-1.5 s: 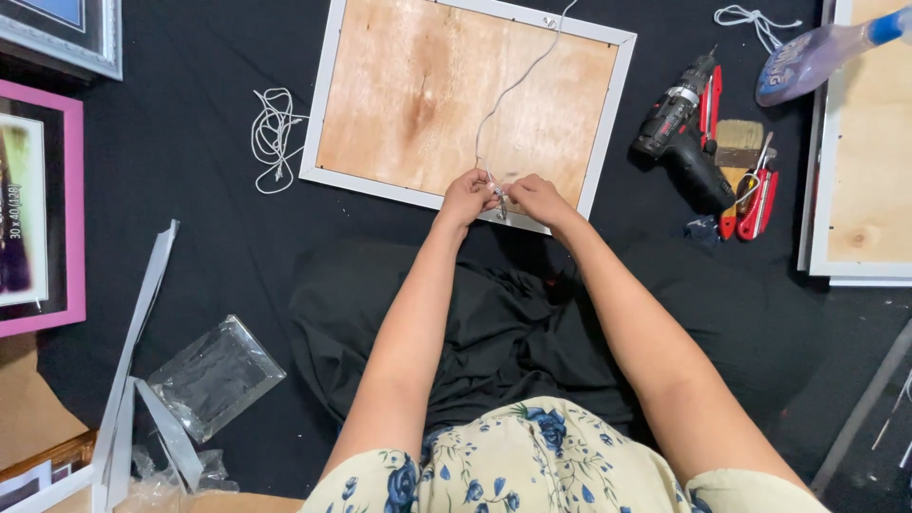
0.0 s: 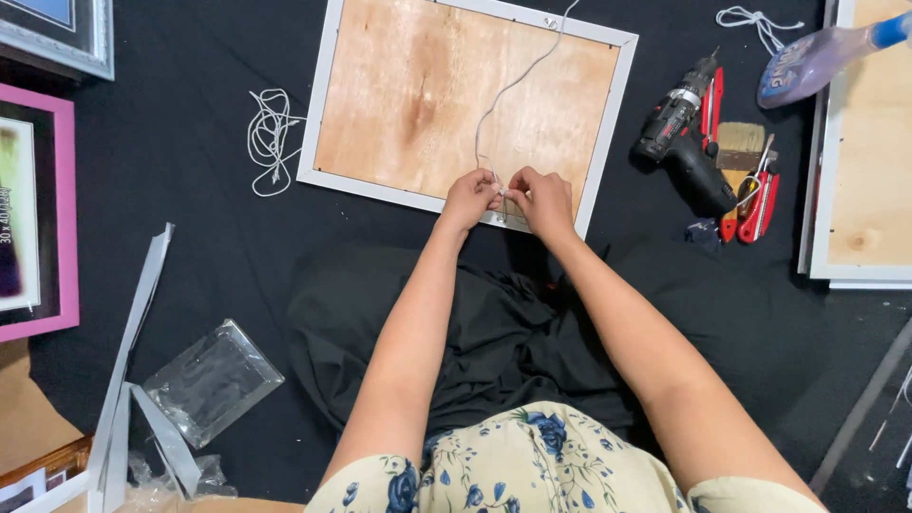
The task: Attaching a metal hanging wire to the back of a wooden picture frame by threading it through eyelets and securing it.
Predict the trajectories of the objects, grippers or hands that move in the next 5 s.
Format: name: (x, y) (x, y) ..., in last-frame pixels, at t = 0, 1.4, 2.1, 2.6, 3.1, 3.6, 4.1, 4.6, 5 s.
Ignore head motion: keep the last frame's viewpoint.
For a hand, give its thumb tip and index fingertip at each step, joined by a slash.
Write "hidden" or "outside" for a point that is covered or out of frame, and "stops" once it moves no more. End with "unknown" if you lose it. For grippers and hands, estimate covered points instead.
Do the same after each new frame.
right hand: (508, 194)/(515, 190) (509, 206)/(509, 194) (518, 190)/(538, 211) (506, 201)/(510, 193) (508, 197)/(510, 194) (511, 200)/(512, 197) (508, 202)/(513, 200) (511, 197)/(513, 194) (510, 193)/(515, 190)

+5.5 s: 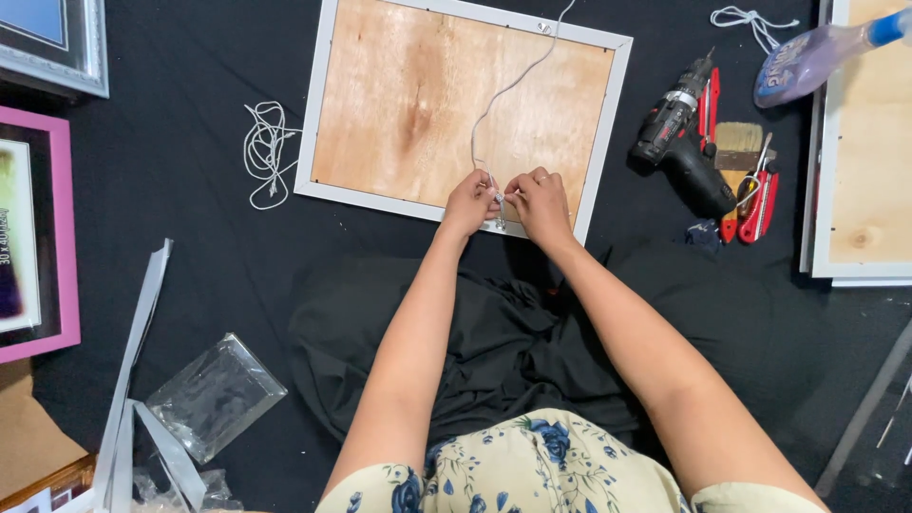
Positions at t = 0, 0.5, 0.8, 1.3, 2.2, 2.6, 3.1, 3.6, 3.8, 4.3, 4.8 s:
right hand: (505, 198)/(511, 195) (503, 200)/(507, 196) (504, 200)/(509, 198) (505, 207)/(502, 200) (502, 214)/(500, 200) (505, 207)/(500, 199) (497, 215)/(501, 204) (504, 205)/(509, 204) (505, 196)/(508, 205) (519, 183)/(520, 193) (504, 203)/(504, 193)

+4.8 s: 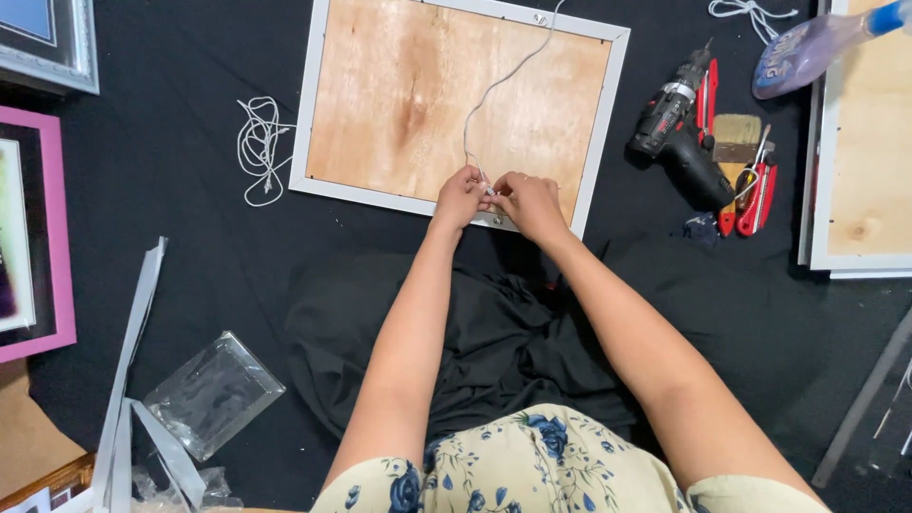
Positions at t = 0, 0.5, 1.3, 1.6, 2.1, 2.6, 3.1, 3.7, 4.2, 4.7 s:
left hand: (483, 183)/(486, 182) (486, 185)/(489, 184) (487, 186)/(487, 183) (492, 179)/(489, 178) (494, 187)/(490, 187) (492, 187)/(490, 188) (491, 189)/(488, 191) (503, 195)/(497, 192) (494, 188)/(495, 189) (491, 186)/(491, 187)
right hand: (497, 200)/(498, 190) (500, 202)/(502, 197) (500, 201)/(502, 198) (499, 200)/(502, 199) (499, 197)/(502, 197) (499, 196)/(504, 192) (498, 200)/(499, 198) (500, 216)/(508, 209) (505, 200)/(511, 206) (503, 201)/(506, 190)

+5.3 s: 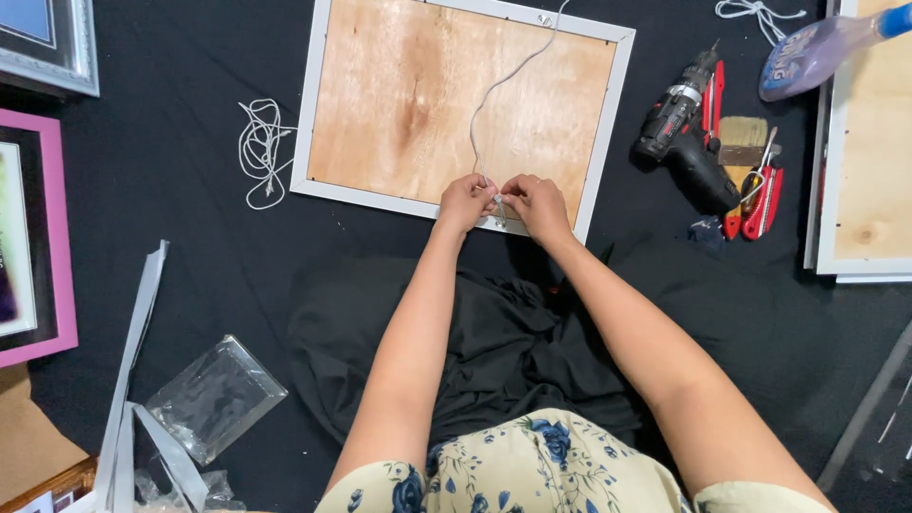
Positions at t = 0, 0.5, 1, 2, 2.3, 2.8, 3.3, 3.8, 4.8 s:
right hand: (504, 199)/(505, 194) (504, 205)/(501, 204) (493, 217)/(503, 209) (499, 212)/(502, 201) (502, 209)/(505, 203) (504, 204)/(506, 200) (506, 205)/(508, 194) (504, 205)/(503, 200) (500, 211)/(502, 203)

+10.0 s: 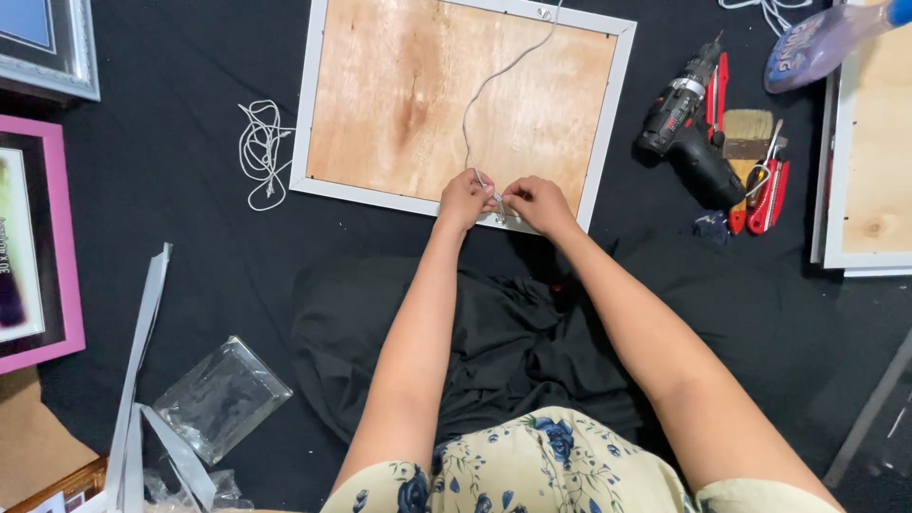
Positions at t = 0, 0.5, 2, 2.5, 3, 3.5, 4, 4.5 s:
left hand: (491, 186)/(491, 186) (492, 189)/(493, 186) (504, 193)/(493, 185) (499, 195)/(494, 189) (499, 194)/(493, 186) (506, 197)/(501, 190) (500, 194)/(493, 188) (502, 206)/(501, 196)

